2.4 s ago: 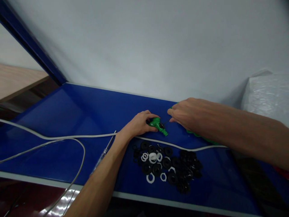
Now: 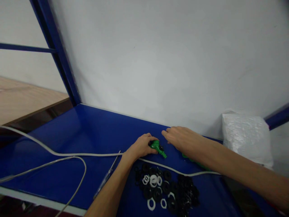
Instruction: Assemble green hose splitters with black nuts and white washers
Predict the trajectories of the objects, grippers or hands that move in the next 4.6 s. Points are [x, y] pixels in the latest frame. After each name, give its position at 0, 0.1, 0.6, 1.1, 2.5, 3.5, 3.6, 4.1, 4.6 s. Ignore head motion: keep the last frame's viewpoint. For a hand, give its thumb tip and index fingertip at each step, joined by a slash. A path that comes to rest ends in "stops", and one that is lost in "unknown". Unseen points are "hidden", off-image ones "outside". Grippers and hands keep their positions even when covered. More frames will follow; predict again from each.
red-handled screwdriver: hidden hidden [199, 177] [192, 190] [178, 166] [178, 149] [176, 148] [165, 143] [162, 145]
small black valve knob: hidden hidden hidden hidden [166, 173] [163, 149] [163, 146] hidden hidden
left hand: [157, 154]/[159, 142] [157, 154]/[159, 142] [159, 154]/[160, 141] [158, 154]/[160, 140] [157, 153]/[160, 140] [158, 151]/[159, 138] [158, 150]/[159, 139] [159, 150]/[161, 139] [160, 148]/[158, 140]
right hand: [171, 139]/[166, 140] [171, 139]/[169, 143] [188, 174]/[189, 177] [186, 187]/[177, 183] [164, 176]/[162, 171] [167, 152]/[164, 147] [165, 149]/[162, 145] [160, 145]/[156, 143] [157, 145]/[157, 149]

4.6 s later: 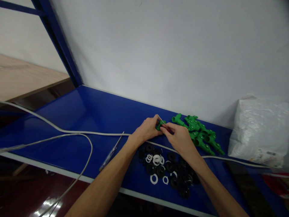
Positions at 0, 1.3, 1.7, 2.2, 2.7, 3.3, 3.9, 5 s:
red-handled screwdriver: [167, 127] [168, 122] [165, 125] [177, 123] [171, 125] [168, 122] [168, 126] [167, 124]
left hand: [164, 131]/[162, 123] [162, 132]/[167, 120] [162, 132]/[165, 120] [163, 131]/[167, 120] [164, 130]/[166, 119] [164, 131]/[165, 119] [165, 128]/[165, 118] [161, 125]/[164, 115]
right hand: [162, 127]/[161, 132] [168, 128]/[165, 129] [170, 129]/[163, 129] [166, 125]/[170, 126] [162, 128]/[169, 125] [165, 127]/[165, 124] [166, 127]/[162, 125] [166, 126]/[161, 125]

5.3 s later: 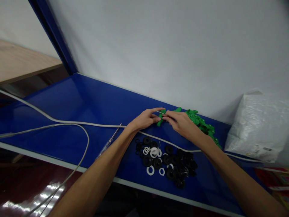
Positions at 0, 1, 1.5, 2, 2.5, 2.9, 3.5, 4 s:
green hose splitter: [161, 116] [162, 116] [165, 122] [166, 123] [165, 123] [165, 124] stops
red-handled screwdriver: [166, 115] [169, 114] [185, 115] [185, 118] [182, 118] hidden hidden hidden
left hand: [160, 120]/[164, 109] [161, 122]/[165, 109] [162, 127]/[163, 118] [161, 126]/[159, 121] [161, 126]/[159, 122] [161, 126]/[158, 122] [159, 127]/[156, 122] [158, 127]/[155, 122]
right hand: [164, 118]/[163, 121] [162, 115]/[166, 116] [181, 119]/[176, 115] [183, 120]/[178, 120] [181, 118]/[175, 120] [174, 115]/[170, 119] [173, 113]/[165, 114] [167, 114]/[165, 114]

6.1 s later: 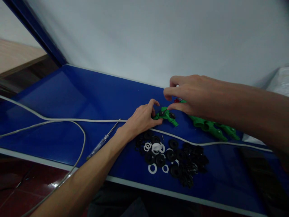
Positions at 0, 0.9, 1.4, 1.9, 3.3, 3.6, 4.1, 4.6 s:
left hand: [161, 120]/[160, 108] [164, 122]/[166, 110] [163, 122]/[165, 109] [163, 123]/[165, 107] [163, 122]/[166, 109] [163, 122]/[165, 108] [163, 122]/[165, 110] [163, 123]/[166, 107]

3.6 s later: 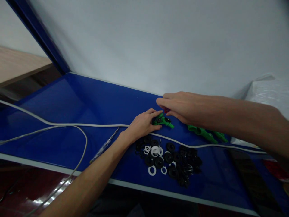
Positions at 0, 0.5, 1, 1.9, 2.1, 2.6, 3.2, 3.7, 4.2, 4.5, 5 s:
right hand: [166, 113]/[163, 113] [164, 113]/[164, 112] [164, 112]/[169, 112] [172, 112]/[172, 113] [168, 113]/[166, 115] [167, 114]/[172, 116] [165, 114]/[166, 114] [169, 113]/[164, 113] [164, 113]/[163, 116] [168, 111]/[171, 114] [167, 114]/[168, 115]

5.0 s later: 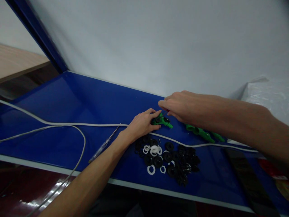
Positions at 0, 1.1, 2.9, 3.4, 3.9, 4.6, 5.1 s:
green hose splitter: [161, 121] [161, 120] [161, 119] [163, 119] [165, 116] [172, 123] [174, 127]
left hand: [160, 126]/[162, 114] [159, 126]/[162, 112] [159, 125]/[162, 110] [159, 124]/[163, 110] [162, 124]/[168, 108] [134, 140]/[140, 138] [144, 129]/[142, 129]
right hand: [167, 113]/[167, 115] [171, 112]/[173, 114] unknown

